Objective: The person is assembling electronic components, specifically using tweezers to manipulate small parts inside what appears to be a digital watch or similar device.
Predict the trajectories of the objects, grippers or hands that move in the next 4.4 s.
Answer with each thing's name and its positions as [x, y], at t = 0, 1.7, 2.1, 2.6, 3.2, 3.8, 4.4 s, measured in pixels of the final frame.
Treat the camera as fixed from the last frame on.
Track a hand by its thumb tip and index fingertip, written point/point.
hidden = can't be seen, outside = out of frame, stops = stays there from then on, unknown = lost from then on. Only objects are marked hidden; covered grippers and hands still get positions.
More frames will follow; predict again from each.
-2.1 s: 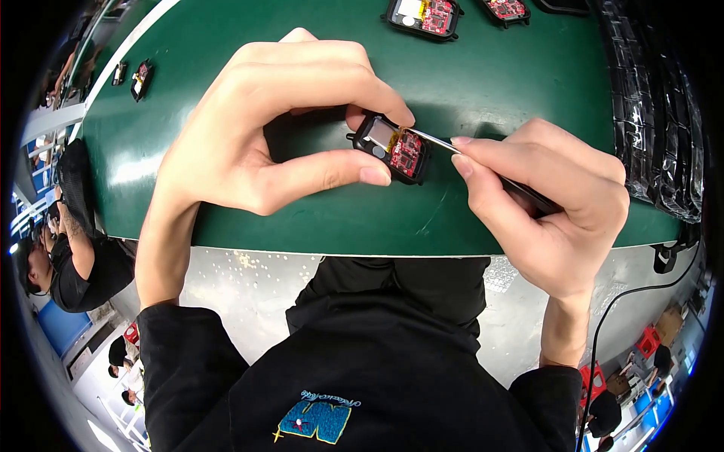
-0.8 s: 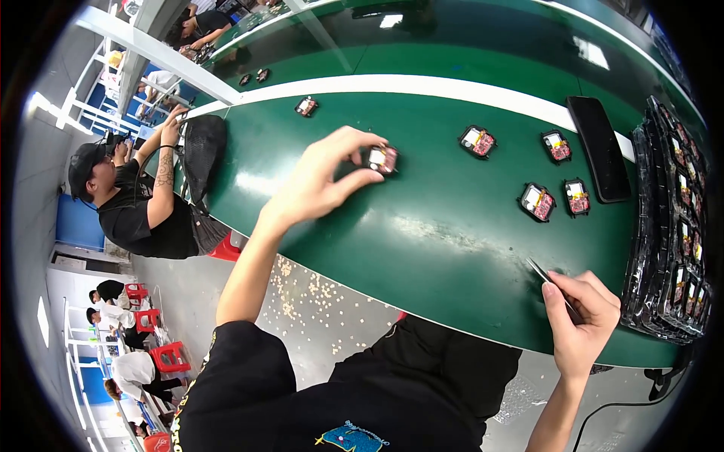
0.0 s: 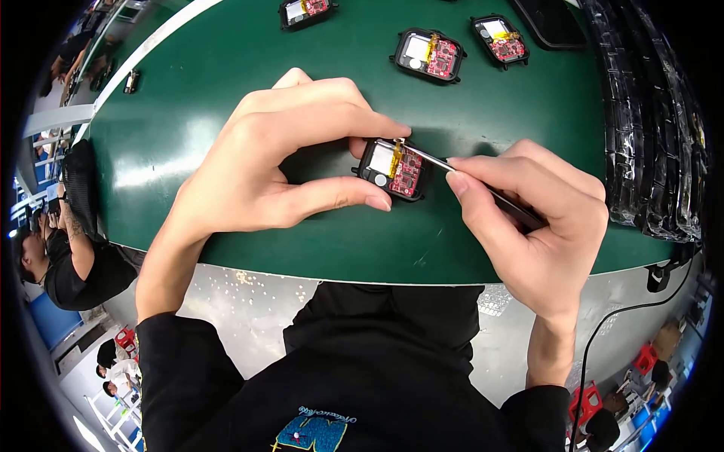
metal tweezers: [469, 183] [461, 191] [463, 193] [485, 175] [494, 176] [487, 173] [451, 184]
open watch case with red circuit board: [391, 168] [377, 177] [380, 177] [377, 123] [346, 45] stops
open watch case with red circuit board: hidden hidden hidden hidden [139, 41] [361, 145] [368, 177]
left hand: [367, 219]/[389, 132] [355, 231]/[371, 146] [354, 224]/[378, 144] [346, 148]/[380, 90] [147, 36]/[137, 37] [333, 185]/[377, 109] [348, 226]/[363, 140]
right hand: [463, 182]/[458, 166] [458, 191]/[448, 174] [461, 193]/[452, 176] [477, 177]/[479, 152] [477, 169]/[481, 152] [476, 175]/[480, 150] [446, 184]/[437, 171]

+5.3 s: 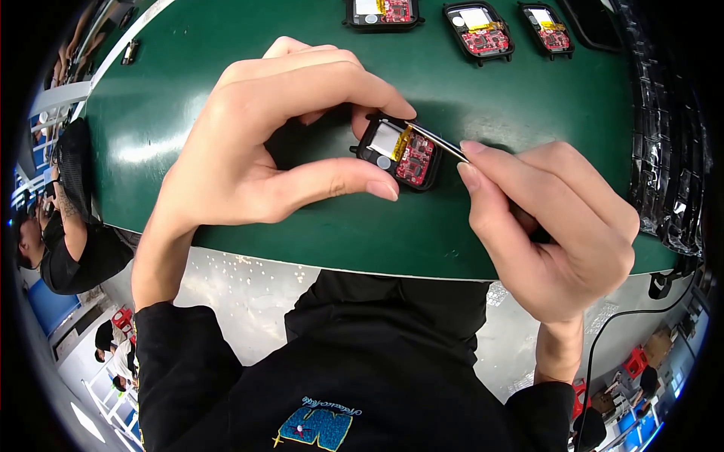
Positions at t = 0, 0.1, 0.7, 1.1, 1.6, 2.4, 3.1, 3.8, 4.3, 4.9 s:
metal tweezers: [475, 165] [478, 171] [482, 178] [480, 180] [480, 182] [480, 184] [506, 180] [520, 173] [513, 174] [511, 167]
open watch case with red circuit board: [399, 153] [393, 161] [388, 167] [386, 170] [388, 173] [384, 178] [395, 170] outside stops
open watch case with red circuit board: hidden hidden hidden hidden hidden hidden hidden hidden outside [265, 78]
left hand: [369, 215]/[381, 109] [361, 224]/[378, 112] [363, 229]/[380, 125] [358, 219]/[379, 127] [360, 220]/[380, 128] [361, 221]/[383, 131] [371, 197]/[409, 123] [417, 7]/outside outside [296, 124]/[269, 6]
right hand: [481, 171]/[476, 143] [482, 173]/[479, 148] [480, 182]/[471, 162] [479, 182]/[471, 162] [475, 184]/[466, 161] [476, 183]/[468, 160] [496, 177]/[502, 155] [508, 170]/[518, 143] [495, 169]/[504, 141] [498, 163]/[506, 132]

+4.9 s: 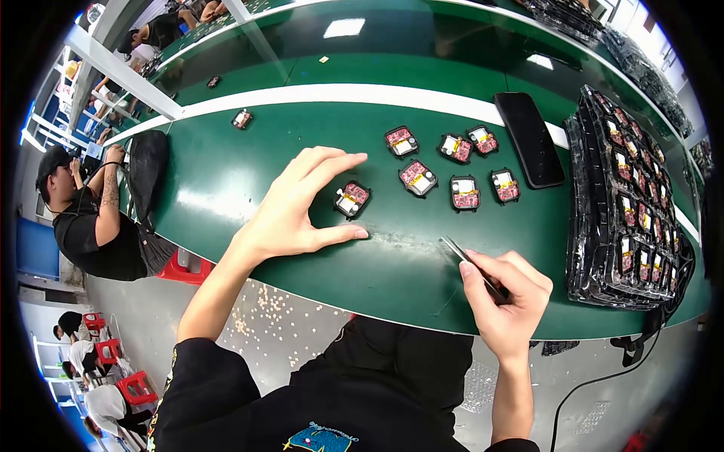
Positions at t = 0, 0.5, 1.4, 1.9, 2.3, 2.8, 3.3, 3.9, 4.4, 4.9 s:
metal tweezers: [473, 267] [472, 273] [457, 280] [453, 279] [452, 283] [451, 285] [465, 279] stops
open watch case with red circuit board: [352, 199] [379, 232] [410, 269] [409, 271] [405, 274] [406, 275] [409, 272] [437, 183] [446, 168] [446, 168]
open watch case with red circuit board: hidden hidden hidden hidden hidden hidden hidden hidden [257, 72] [375, 229]
left hand: [360, 230]/[365, 158] [364, 258]/[375, 217] [396, 302]/[409, 245] [390, 302]/[404, 247] [386, 308]/[402, 252] [387, 299]/[399, 257] [391, 296]/[414, 253] [431, 202]/[444, 166] [269, 68]/[250, 59] [368, 253]/[399, 208]
right hand: [467, 266]/[471, 248] [464, 271]/[469, 258] [455, 280]/[452, 269] [454, 279]/[451, 265] [452, 286]/[447, 274] [452, 287]/[446, 274] [462, 278]/[462, 266] [466, 274]/[468, 261] [461, 269]/[464, 256] [459, 274]/[464, 259]

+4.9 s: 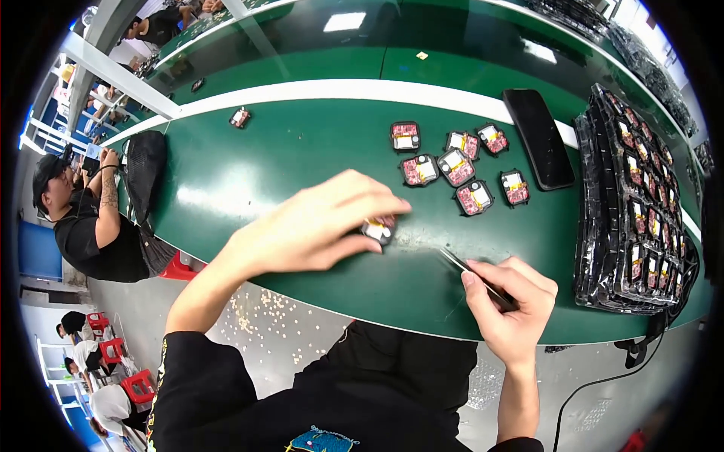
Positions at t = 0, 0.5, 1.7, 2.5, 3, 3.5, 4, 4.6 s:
open watch case with red circuit board: [379, 228] [401, 249] [423, 265] [424, 262] stops
left hand: [373, 253]/[405, 206] [381, 278]/[399, 224] [402, 295]/[426, 242] [408, 288]/[422, 241] [407, 284]/[423, 239] stops

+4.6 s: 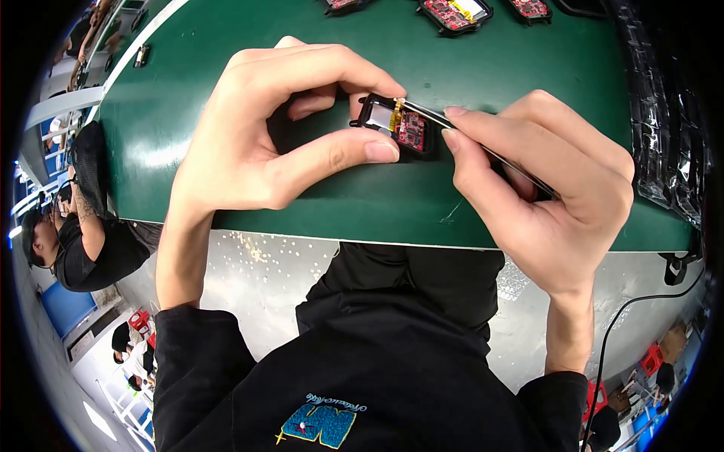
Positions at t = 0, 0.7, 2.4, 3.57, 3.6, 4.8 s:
metal tweezers: [475, 140] [471, 148] [502, 127] [498, 134] [497, 134] [477, 158]
open watch case with red circuit board: [396, 127] [382, 140] outside stops
open watch case with red circuit board: hidden hidden hidden [285, 88] [284, 87] [392, 151]
left hand: [368, 170]/[386, 93] [362, 187]/[377, 103] outside [294, 127]/[262, 61] [294, 128]/[264, 63] [378, 207]/[379, 113]
right hand: [472, 139]/[461, 115] [467, 152]/[457, 137] [490, 129]/[492, 109] [490, 138]/[493, 112] [490, 138]/[493, 111] [475, 159]/[467, 138]

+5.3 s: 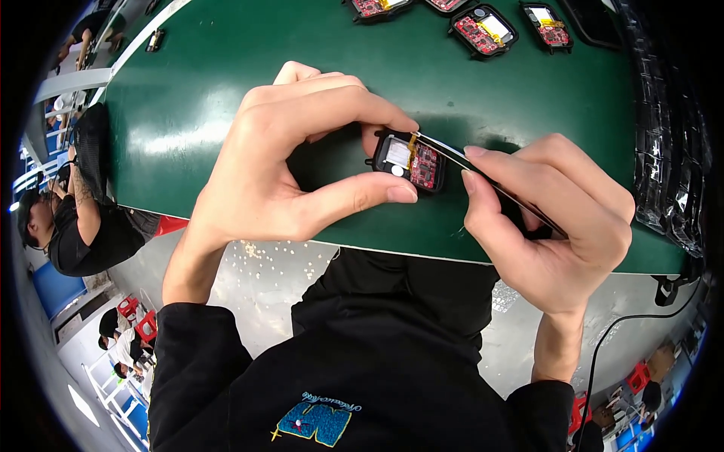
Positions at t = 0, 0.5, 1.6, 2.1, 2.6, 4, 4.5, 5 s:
metal tweezers: [486, 180] [484, 178] [487, 185] [515, 174] [514, 169] [507, 167] [507, 166] [508, 160]
open watch case with red circuit board: [408, 160] [400, 171] [397, 175] [405, 180] outside outside stops
open watch case with red circuit board: hidden hidden hidden hidden hidden outside [313, 102] [337, 113]
left hand: [387, 209]/[401, 127] [375, 229]/[386, 133] [373, 221]/[389, 140] [394, 208]/[409, 146] outside outside [318, 151]/[343, 58] [330, 149]/[320, 80]
right hand: [484, 177]/[478, 151] [484, 182]/[475, 162] [487, 183]/[479, 167] [501, 169]/[506, 150] [499, 164]/[502, 145] [494, 165]/[498, 143] [494, 161]/[501, 135] [498, 162]/[503, 136]

